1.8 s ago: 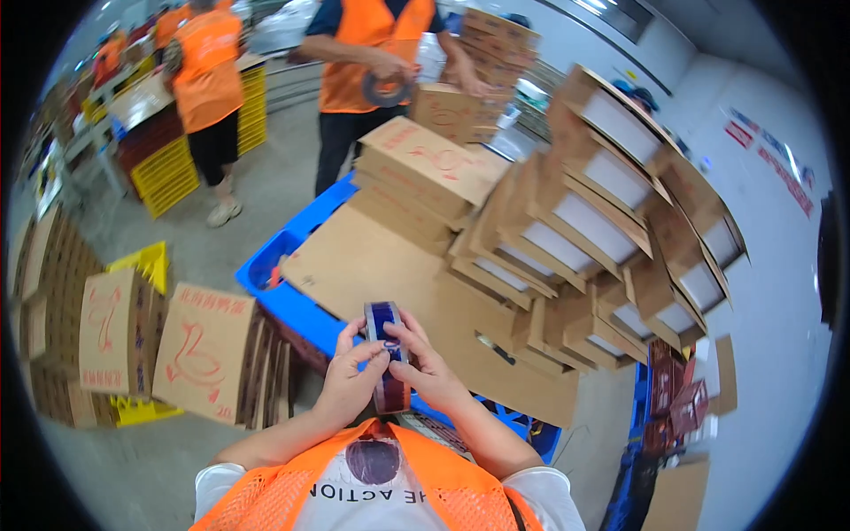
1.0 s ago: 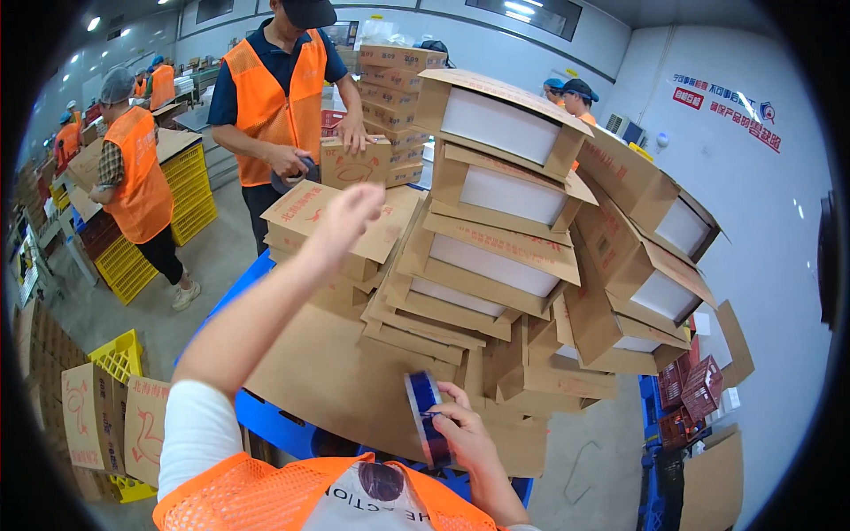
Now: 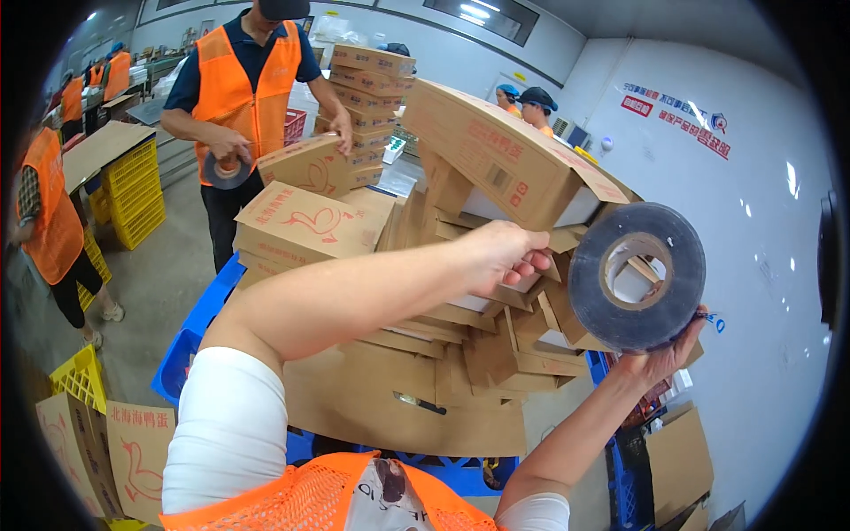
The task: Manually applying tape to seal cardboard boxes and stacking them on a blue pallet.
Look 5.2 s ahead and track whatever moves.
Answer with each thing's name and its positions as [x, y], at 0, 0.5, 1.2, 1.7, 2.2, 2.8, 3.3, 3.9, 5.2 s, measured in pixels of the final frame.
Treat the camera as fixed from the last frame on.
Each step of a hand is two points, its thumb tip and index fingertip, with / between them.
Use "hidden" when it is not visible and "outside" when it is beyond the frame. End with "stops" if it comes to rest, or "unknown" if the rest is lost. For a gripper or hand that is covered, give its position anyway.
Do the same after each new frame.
roll of blue-printed clear tape: [636, 276] [631, 286] [640, 254] [645, 224] [379, 347] [380, 397] [497, 408] [522, 406] [387, 404]
cardboard box with red duck print: [502, 157] [507, 163] [500, 169] [459, 183] [326, 358] [323, 394] [338, 392] [331, 402] [343, 423]
left hand: [542, 236]/[538, 251] [402, 72]/[407, 87] [406, 81]/[411, 92] [302, 192]/[333, 186] [303, 412]/[325, 413] [265, 362]/[274, 285] [276, 378]/[296, 334] [272, 399]/[261, 365] [317, 443]/[326, 377]
right hand: [701, 321]/[701, 311] [697, 325]/[695, 312] [698, 289]/[697, 278] [711, 270]/[709, 258] [461, 394]/[448, 396] [465, 406]/[460, 418] [580, 444]/[576, 438] [599, 442]/[600, 430] [493, 415]/[475, 418]

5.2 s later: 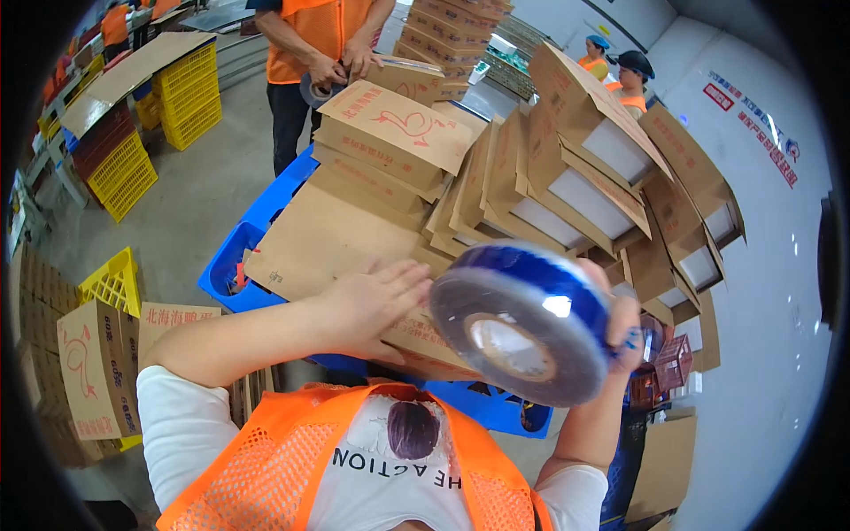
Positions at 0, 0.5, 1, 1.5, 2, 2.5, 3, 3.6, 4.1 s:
roll of blue-printed clear tape: [521, 323] [456, 305] [433, 288] [447, 284] [485, 324] [475, 318] [462, 309] [438, 304] [496, 320]
cardboard box with red duck print: [418, 339] [398, 334] [398, 334] [398, 334] [398, 334] [398, 334] [398, 334] [398, 334] [397, 318]
left hand: [397, 358]/[423, 286] [413, 288]/[401, 221] [408, 202]/[389, 232] [347, 236]/[347, 257] [348, 241]/[348, 263] [302, 245]/[306, 265] [295, 268]/[298, 288] [335, 315]/[333, 319] [366, 342]/[354, 245]
right hand: [628, 347]/[604, 349] [484, 237]/[454, 228] [505, 299]/[463, 227] [520, 289]/[480, 231] [566, 377]/[519, 267] [555, 349]/[507, 276] [490, 309]/[474, 256] [470, 285]/[462, 244] [559, 352]/[513, 263]

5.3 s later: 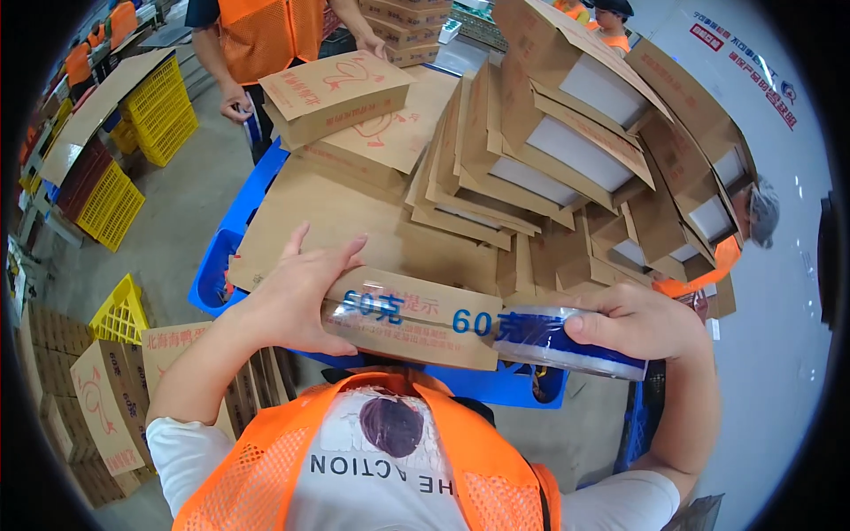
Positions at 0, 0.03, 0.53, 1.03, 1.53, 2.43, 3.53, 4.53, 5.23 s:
roll of blue-printed clear tape: [571, 342] [570, 344] [541, 353] [533, 351] [523, 349] [428, 276] [441, 278] [502, 317] [489, 317]
cardboard box with red duck print: [409, 319] [409, 319] [407, 320] [394, 314] [394, 310] [360, 285] [342, 275] stops
left hand: [346, 353]/[356, 245] [346, 353]/[356, 245] [342, 354]/[351, 247] [404, 374]/[417, 307] [469, 365]/[518, 292] [303, 311]/[284, 231] [303, 302]/[286, 206] [476, 269]/[467, 265] [474, 260]/[449, 277]
right hand: [569, 330]/[550, 318] [564, 331]/[550, 321] [512, 332]/[514, 335] [504, 329]/[500, 323] [499, 333]/[493, 324] [494, 326]/[424, 215] [446, 292]/[414, 240] [477, 327]/[477, 291] [461, 299]/[463, 297]

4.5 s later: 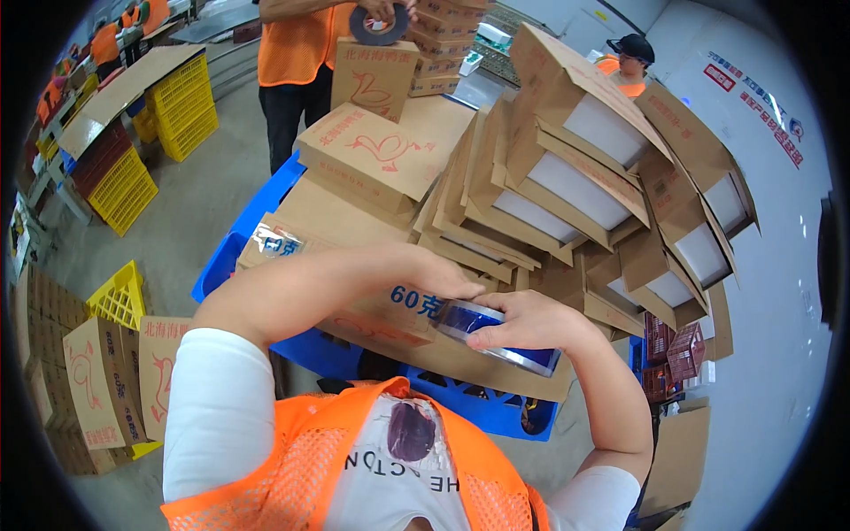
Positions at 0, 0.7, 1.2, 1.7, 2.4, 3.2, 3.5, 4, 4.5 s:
roll of blue-printed clear tape: [495, 337] [484, 339] [475, 337] [559, 291] [393, 233] [556, 325] [549, 343] [500, 345] [502, 347]
cardboard box with red duck print: [345, 289] [347, 287] [346, 281] [428, 272] [377, 292] [393, 281] [394, 288] [401, 290] [380, 275]
left hand: [475, 291]/[467, 288] [474, 283]/[449, 298] [437, 338]/[459, 295] [439, 319]/[455, 211] [323, 299]/[321, 186] [325, 303]/[343, 205] [321, 309]/[341, 214] [337, 309]/[356, 221] [471, 362]/[515, 304]
right hand: [471, 344]/[474, 312] [458, 319]/[461, 319] [447, 315]/[447, 317] [619, 337]/[555, 252] [461, 267]/[412, 197] [563, 306]/[549, 302] [540, 315]/[540, 320] [486, 316]/[484, 323] [483, 315]/[474, 317]

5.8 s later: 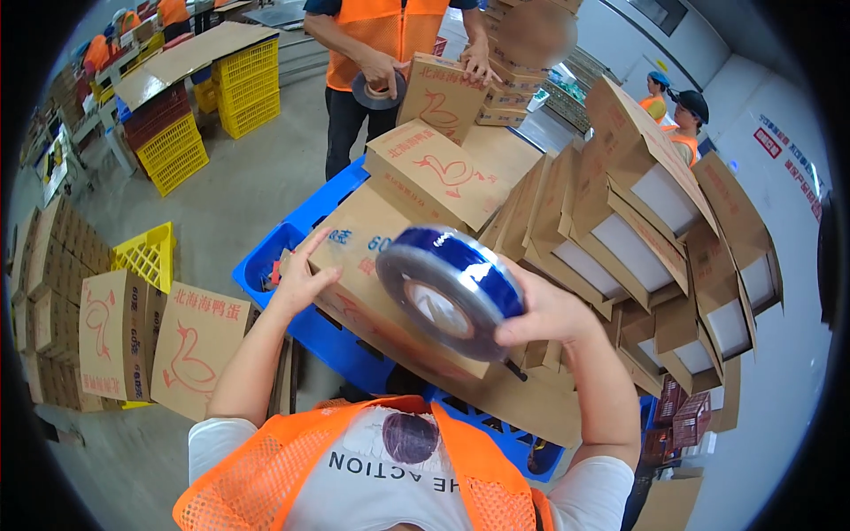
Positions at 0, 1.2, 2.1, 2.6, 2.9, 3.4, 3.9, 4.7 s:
roll of blue-printed clear tape: [450, 292] [522, 391] [493, 399] [485, 395] [484, 394] [487, 399] [485, 398] [480, 409]
cardboard box with red duck print: [385, 285] [405, 293] stops
small black-handled knife: [514, 369] [514, 369] [514, 369] [514, 369] [514, 369] [493, 351] [503, 369] [502, 355]
left hand: [342, 275]/[333, 230] [339, 249]/[333, 224] [475, 431]/[489, 416] [476, 384]/[446, 378] [488, 379]/[472, 367] [478, 373]/[480, 368] [475, 369]/[480, 367] [479, 402]/[483, 400]
right hand: [500, 340]/[466, 255] [516, 357]/[502, 363] [487, 357]/[476, 362] [469, 365]/[456, 371] [478, 354]/[457, 372] [494, 354]/[493, 349] [518, 361]/[514, 359] [471, 355]/[461, 357]

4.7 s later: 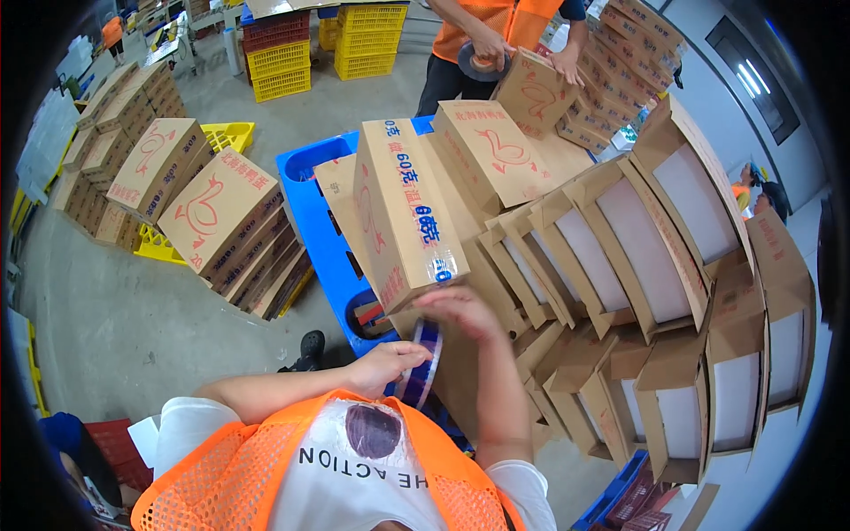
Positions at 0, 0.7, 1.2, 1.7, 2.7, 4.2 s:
roll of blue-printed clear tape: [418, 364] [286, 315] [147, 275] [112, 297] [330, 277] [559, 442]
cardboard box with red duck print: [405, 215] [381, 215] [308, 158] [222, 188] [199, 174] [199, 174]
left hand: [420, 354]/[427, 357] [285, 305]/[297, 305] [150, 280]/[155, 277] [111, 303]/[115, 299] [328, 260]/[342, 259] [667, 143]/[667, 138]
right hand: [437, 304]/[427, 302] [386, 204]/[429, 151] [323, 116]/[358, 62] [247, 184]/[256, 189] [335, 286]/[367, 251] [576, 516]/[576, 503]

